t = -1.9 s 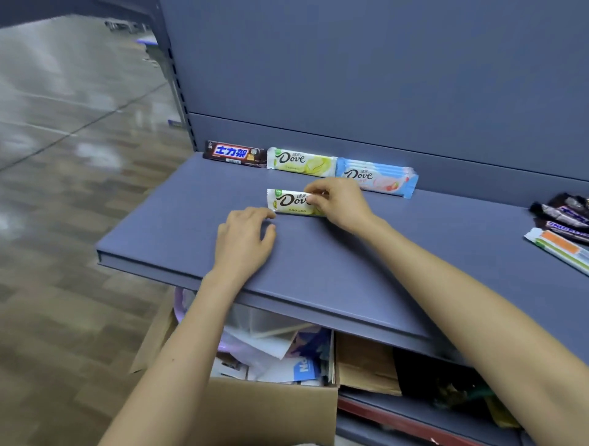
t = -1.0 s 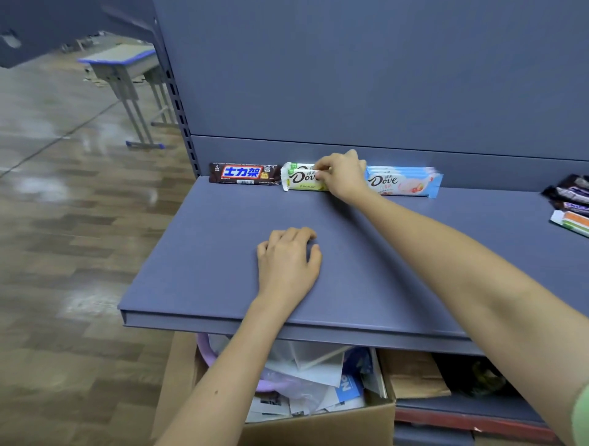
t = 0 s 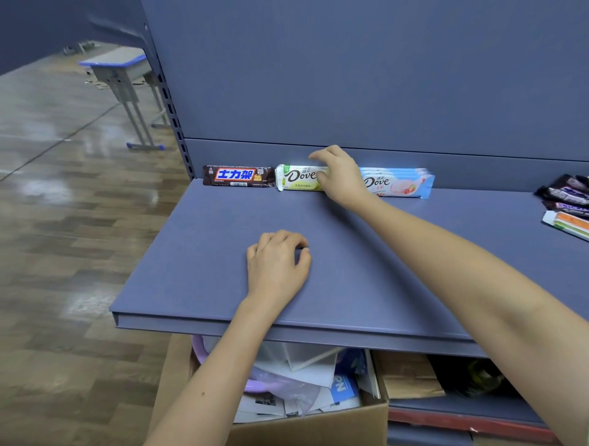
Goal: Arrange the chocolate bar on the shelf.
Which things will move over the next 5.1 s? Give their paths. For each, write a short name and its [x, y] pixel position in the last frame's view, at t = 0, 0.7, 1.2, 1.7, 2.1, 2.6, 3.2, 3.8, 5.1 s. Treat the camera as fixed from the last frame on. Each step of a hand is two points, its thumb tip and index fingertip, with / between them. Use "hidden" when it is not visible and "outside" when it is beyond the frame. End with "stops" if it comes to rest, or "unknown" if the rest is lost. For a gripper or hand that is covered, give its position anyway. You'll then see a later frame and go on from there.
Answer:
white and brown Dove bar: [569, 224] [569, 224] [542, 224] [543, 222] [552, 240] [525, 245] [469, 217] [451, 183] [466, 183]
left hand: [303, 245]/[304, 243] [514, 236]/[505, 229] [579, 263]/[565, 257] [574, 249]/[558, 231] [563, 225]/[560, 220] [528, 236]/[542, 243] [480, 239]/[475, 230] [477, 249]/[464, 238] [511, 246]/[499, 237]
right hand: [324, 170]/[312, 157] [519, 226]/[503, 215] outside outside/[587, 228] outside/[586, 252] [571, 234]/[557, 239] [505, 208]/[493, 212] [475, 173]/[463, 177] [518, 183]/[501, 178]

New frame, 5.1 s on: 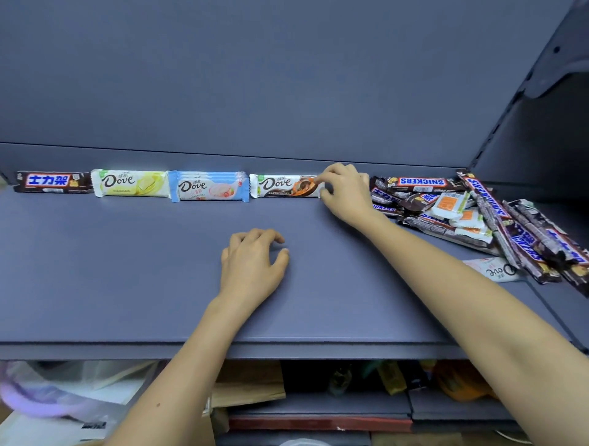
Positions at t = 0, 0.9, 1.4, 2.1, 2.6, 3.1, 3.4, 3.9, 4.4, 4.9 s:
Snickers bar: [421, 183] [431, 185] [339, 191] [204, 224] [181, 229] [26, 238] outside [46, 221] [50, 209] [65, 205]
left hand: [283, 245]/[282, 237] [330, 252]/[329, 244] [304, 251]/[308, 243] [161, 252]/[146, 235] [126, 238]/[116, 231] outside outside outside outside outside
right hand: [324, 185]/[314, 180] [389, 195]/[392, 189] [333, 183]/[324, 177] [246, 189]/[239, 184] [229, 203]/[217, 204] [109, 226]/[108, 218] [33, 252]/[22, 202] [42, 234]/[37, 204] [30, 219]/[39, 195] [38, 214]/[53, 197]

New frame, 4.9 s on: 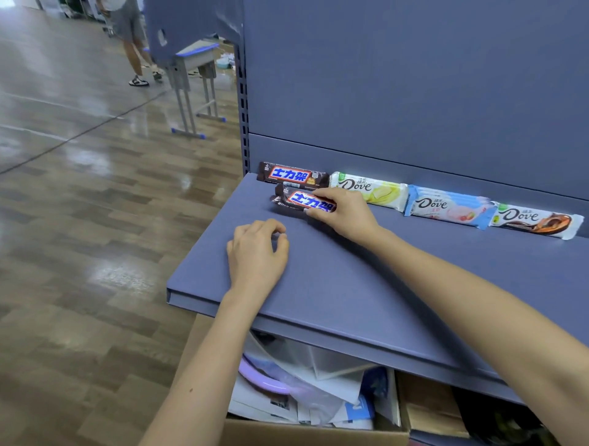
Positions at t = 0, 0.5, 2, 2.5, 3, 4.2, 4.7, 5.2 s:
Snickers bar: [307, 200] [456, 246] [497, 284] [497, 284] [528, 291] outside outside outside
left hand: [280, 232]/[282, 228] [451, 252]/[454, 250] outside outside [573, 272]/[562, 255] outside [583, 293]/[572, 265] [586, 292]/[572, 267]
right hand: [308, 210]/[312, 194] [469, 255]/[468, 242] outside outside outside/[572, 283] outside outside outside

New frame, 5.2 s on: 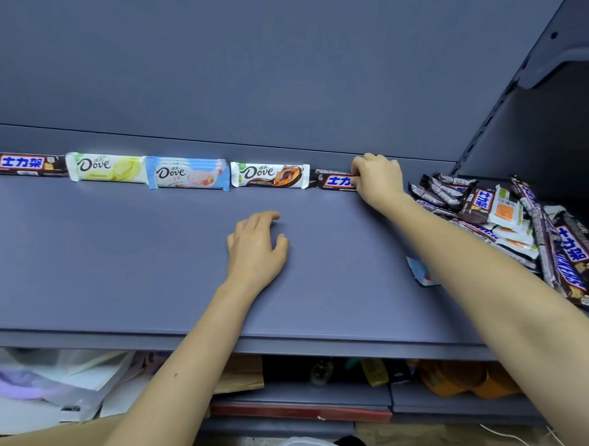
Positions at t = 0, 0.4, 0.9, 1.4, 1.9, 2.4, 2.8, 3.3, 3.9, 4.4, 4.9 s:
mini Snickers bar: hidden hidden hidden [426, 196] [397, 186] [346, 195] [333, 203] [333, 231] [337, 228] [391, 193] [407, 184]
left hand: [278, 233]/[276, 212] [280, 232]/[280, 214] [318, 232]/[318, 214] [313, 241]/[316, 226] [314, 238]/[317, 225] [322, 196]/[344, 207] [323, 213]/[328, 215] [330, 225]/[331, 221] [330, 229]/[330, 223] [348, 227]/[346, 210] [352, 214]/[353, 201]
right hand: [357, 174]/[356, 169] [369, 177]/[361, 170] [430, 207]/[424, 186] [417, 190]/[428, 190] [398, 179]/[400, 186] [357, 188]/[358, 186] [346, 196]/[344, 194] [332, 215]/[331, 202] [337, 230]/[330, 223] [398, 188]/[392, 192] [414, 182]/[413, 185]

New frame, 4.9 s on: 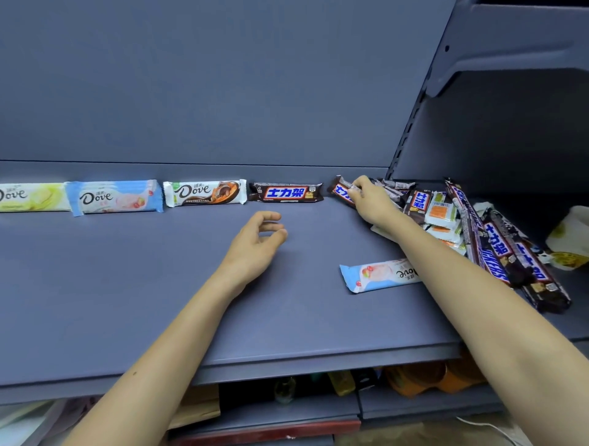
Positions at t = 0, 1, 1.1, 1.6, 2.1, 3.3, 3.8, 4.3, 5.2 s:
blue and pink Dove bar: [382, 275] [382, 275] [382, 275] [382, 275] [377, 288] [200, 295] [111, 319] [2, 287] [56, 226]
left hand: [283, 227]/[284, 214] [283, 231]/[290, 226] [282, 239]/[290, 231] [281, 251]/[288, 243] [282, 255]/[289, 249] [200, 281]/[200, 267] [137, 296]/[139, 285] [7, 299]/[21, 286] outside
right hand: [351, 189]/[353, 191] [339, 199]/[341, 184] [341, 194]/[344, 182] [348, 194]/[345, 182] [360, 281]/[355, 245] [261, 245]/[259, 216] [167, 270]/[163, 269] [85, 259]/[83, 260] [95, 207]/[101, 213]

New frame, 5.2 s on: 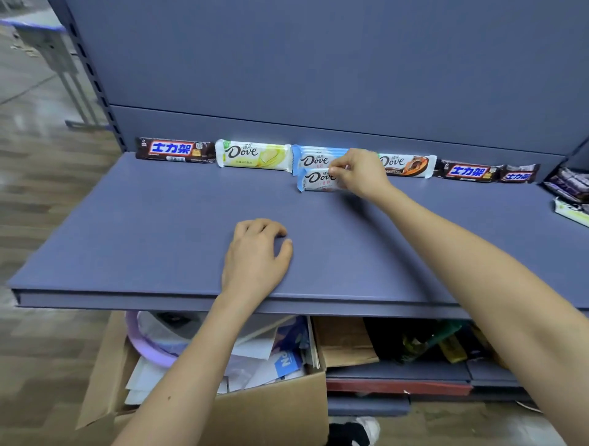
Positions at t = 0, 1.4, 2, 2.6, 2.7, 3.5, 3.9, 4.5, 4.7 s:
blue and pink Dove bar: [327, 180] [323, 164] [332, 167] stops
pair of Snickers bars: hidden hidden hidden hidden hidden outside [554, 209] [538, 217] [540, 223]
left hand: [285, 236]/[282, 230] [285, 235]/[286, 232] [385, 211]/[383, 201] [556, 232]/[547, 223] [563, 233]/[555, 224] [543, 245]/[538, 239] [540, 243]/[535, 236] stops
right hand: [330, 168]/[329, 174] [331, 170]/[317, 154] [413, 197]/[405, 182] [554, 222]/[547, 208] [565, 220]/[559, 206] [588, 201]/[583, 201] [558, 182]/[543, 181] [553, 194]/[541, 202] [540, 204]/[547, 214]

